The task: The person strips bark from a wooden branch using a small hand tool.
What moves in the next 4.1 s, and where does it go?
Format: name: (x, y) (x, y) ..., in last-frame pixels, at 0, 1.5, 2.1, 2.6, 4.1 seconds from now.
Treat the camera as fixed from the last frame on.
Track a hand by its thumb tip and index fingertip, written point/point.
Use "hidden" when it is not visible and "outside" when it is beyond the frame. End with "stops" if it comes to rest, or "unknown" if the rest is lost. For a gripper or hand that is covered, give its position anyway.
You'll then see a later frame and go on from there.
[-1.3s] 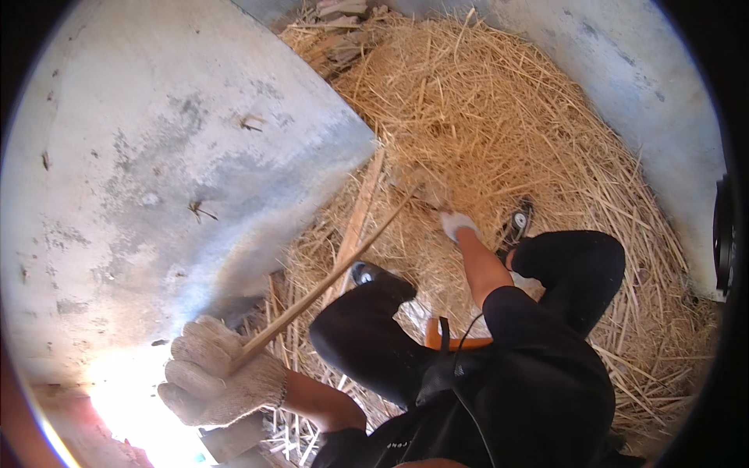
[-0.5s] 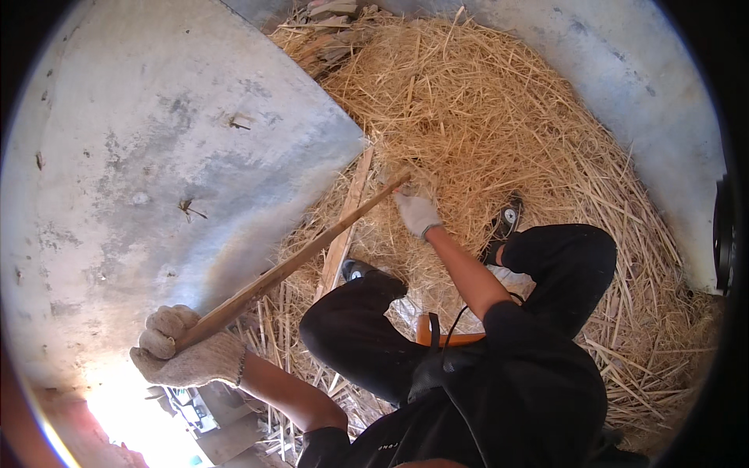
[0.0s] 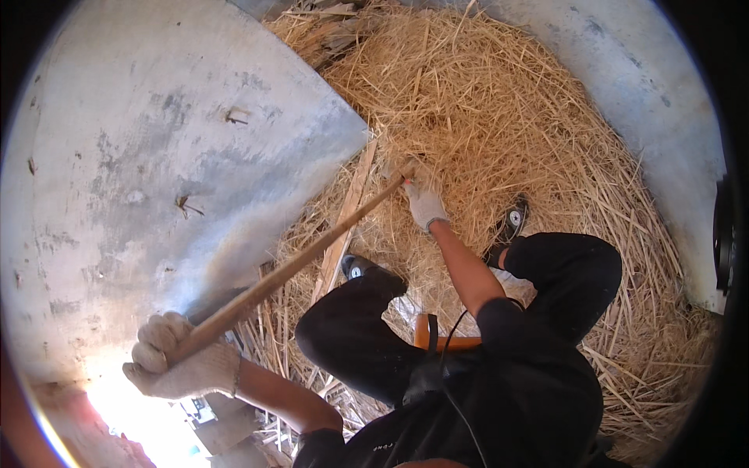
long brown wooden strip: (307, 256) (320, 262) (304, 283) (310, 381) (347, 380)
red-handled utility knife: (407, 181) (385, 203) (406, 184) (395, 256) (353, 352)
left hand: (130, 352)/(164, 368) (139, 366)/(179, 384) (143, 383)/(191, 392) (210, 460)/(253, 442) (267, 461)/(272, 423)
right hand: (405, 185)/(415, 199) (392, 206)/(404, 223) (409, 188)/(408, 215) (389, 283)/(397, 284) (373, 369)/(376, 343)

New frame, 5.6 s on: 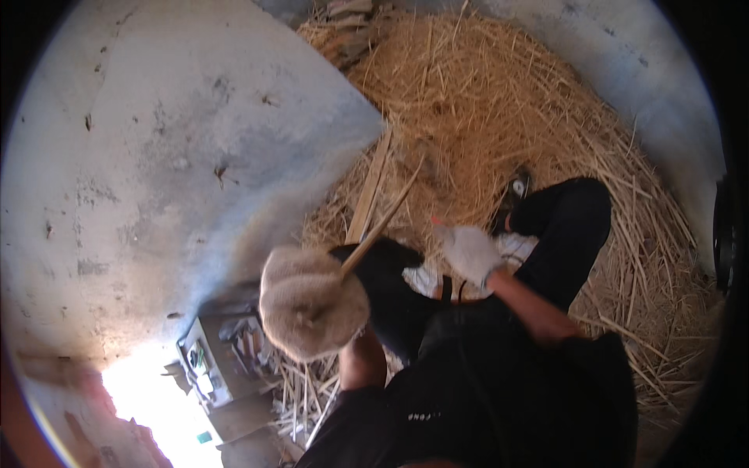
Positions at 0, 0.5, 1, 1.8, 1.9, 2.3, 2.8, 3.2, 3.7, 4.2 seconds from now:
long brown wooden strip: (372, 236) (361, 234) (355, 239) (298, 211) (292, 204) (306, 213) (317, 218) (332, 207) (334, 213) (327, 220)
red-handled utility knife: (438, 221) (404, 224) (394, 227) (333, 205) (354, 183) (341, 207) (399, 186) (414, 179) (438, 193) (405, 168)
left hand: (280, 293)/(277, 282) (283, 289)/(266, 279) (282, 284)/(250, 271) (196, 238)/(178, 261) (207, 227)/(176, 256) (214, 287)/(201, 240) (208, 294)/(207, 258) (192, 290)/(217, 252) (188, 303)/(225, 265) (179, 314)/(198, 287)
right hand: (434, 230)/(441, 234) (404, 257)/(411, 268) (388, 258)/(401, 269) (346, 220)/(363, 226) (358, 199)/(376, 211) (350, 210)/(372, 242) (390, 200)/(400, 206) (401, 185)/(423, 212) (432, 189)/(445, 213) (403, 170)/(423, 192)

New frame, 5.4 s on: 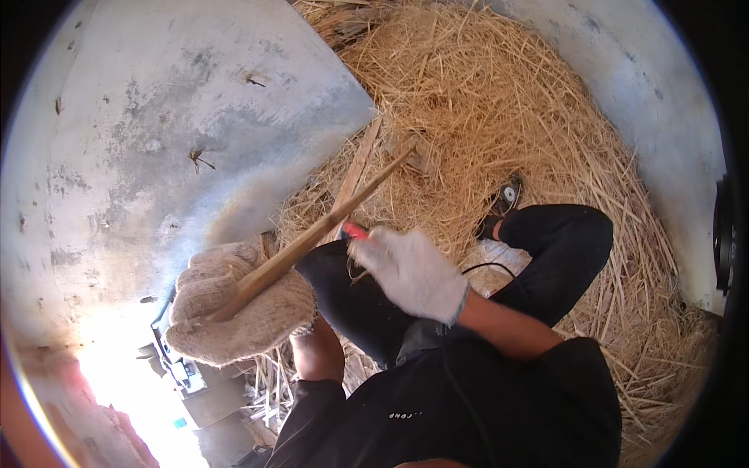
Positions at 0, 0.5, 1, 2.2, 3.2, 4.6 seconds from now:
long brown wooden strip: (324, 226) (313, 224) (311, 246) (281, 219) (187, 293) (187, 293)
long pale wooden strip: (350, 183) (350, 183) (350, 183) (350, 183) (343, 188) (221, 209)
red-handled utility knife: (355, 232) (383, 176) (405, 171) (408, 210) (454, 215) (330, 190)
left hand: (196, 333)/(219, 281) (168, 341)/(192, 289) (165, 332)/(186, 296) (119, 302)/(135, 297) (340, 234)/(334, 232) (258, 208)/(261, 195)
right hand: (363, 238)/(380, 245) (380, 198)/(392, 211) (403, 172)/(415, 191) (402, 207)/(417, 216) (450, 218)/(462, 239) (320, 207)/(327, 183)

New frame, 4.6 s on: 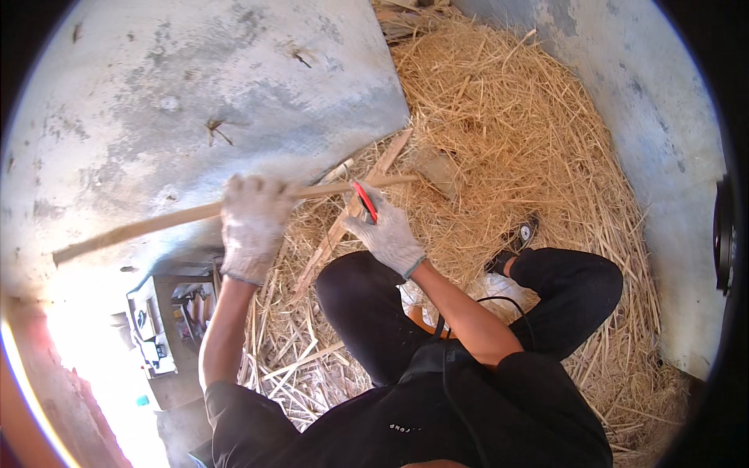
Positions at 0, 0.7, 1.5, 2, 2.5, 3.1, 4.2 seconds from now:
long pale wooden strip: (252, 201) (317, 157) (409, 185) (399, 200) (411, 191) (424, 217) (453, 231)
red-handled utility knife: (365, 199) (437, 177) (509, 201) (475, 212) (471, 208) (435, 217) (462, 223)
left hand: (281, 203)/(287, 189) (145, 161)/(145, 100) (155, 239)/(300, 206) (133, 262)/(196, 302) (259, 173)/(319, 237) (289, 288)/(323, 299) (312, 312)/(359, 337)
right hand: (351, 215)/(362, 191) (418, 195)/(422, 196) (510, 210)/(485, 220) (473, 225)/(461, 238) (473, 221)/(460, 232) (441, 220)/(445, 235) (463, 216)/(466, 237)

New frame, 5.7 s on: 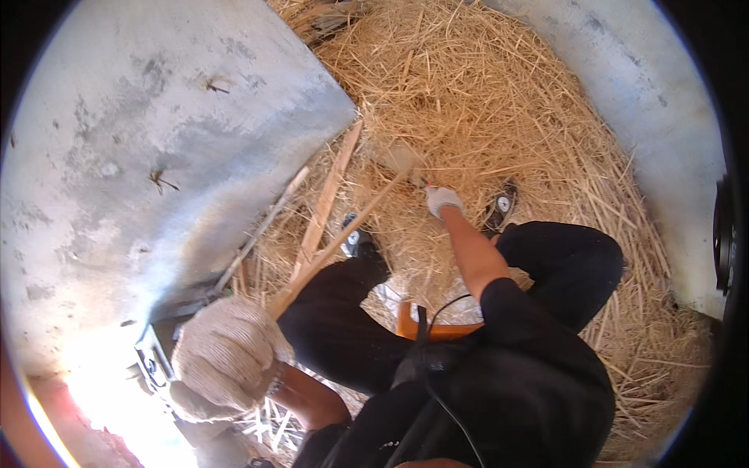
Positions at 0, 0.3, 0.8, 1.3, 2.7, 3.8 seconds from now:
long pale wooden strip: (325, 254) (286, 262) (305, 291) (324, 285) (284, 289) (295, 287)
red-handled utility knife: (427, 187) (425, 217) (379, 227) (396, 206) (372, 225) (411, 204)
left hand: (167, 389)/(251, 393) (146, 359)/(210, 376) (190, 408)/(268, 403) (187, 418)/(274, 409) (163, 374)/(231, 389) (179, 388)/(252, 399)
right hand: (418, 185)/(428, 199) (419, 215)/(428, 239) (376, 250)/(390, 248) (391, 221)/(398, 228) (372, 240)/(386, 237) (407, 213)/(419, 219)

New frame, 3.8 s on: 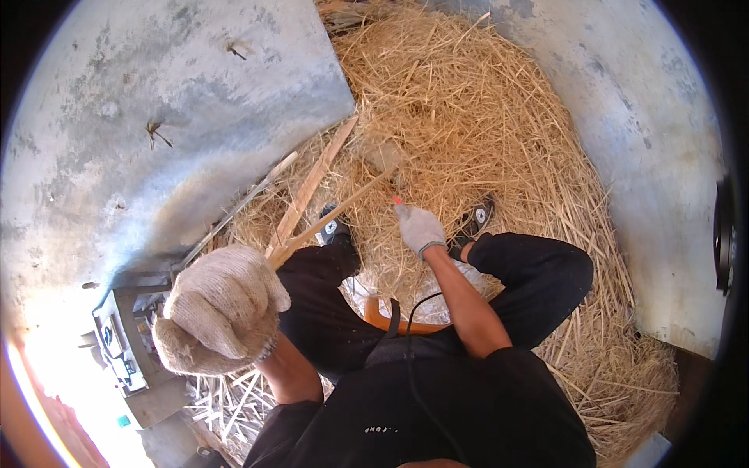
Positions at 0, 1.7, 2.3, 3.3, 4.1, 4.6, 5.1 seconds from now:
long pale wooden strip: (309, 232) (320, 236) (330, 242) (336, 237) (327, 239) (336, 236) (319, 231)
red-handled utility knife: (398, 200) (362, 232) (380, 212) (368, 217) (359, 217) (389, 192) (388, 204)
left hand: (156, 329)/(237, 354) (168, 354)/(250, 362) (181, 361)/(257, 364) (188, 369)/(270, 368) (174, 346)/(258, 360) (174, 353)/(267, 366) (156, 332)/(242, 355)
right hand: (393, 207)/(403, 216) (373, 240)/(373, 253) (378, 225)/(387, 237) (372, 229)/(377, 246) (374, 226)/(375, 231) (392, 201)/(393, 214) (392, 212)/(388, 220)

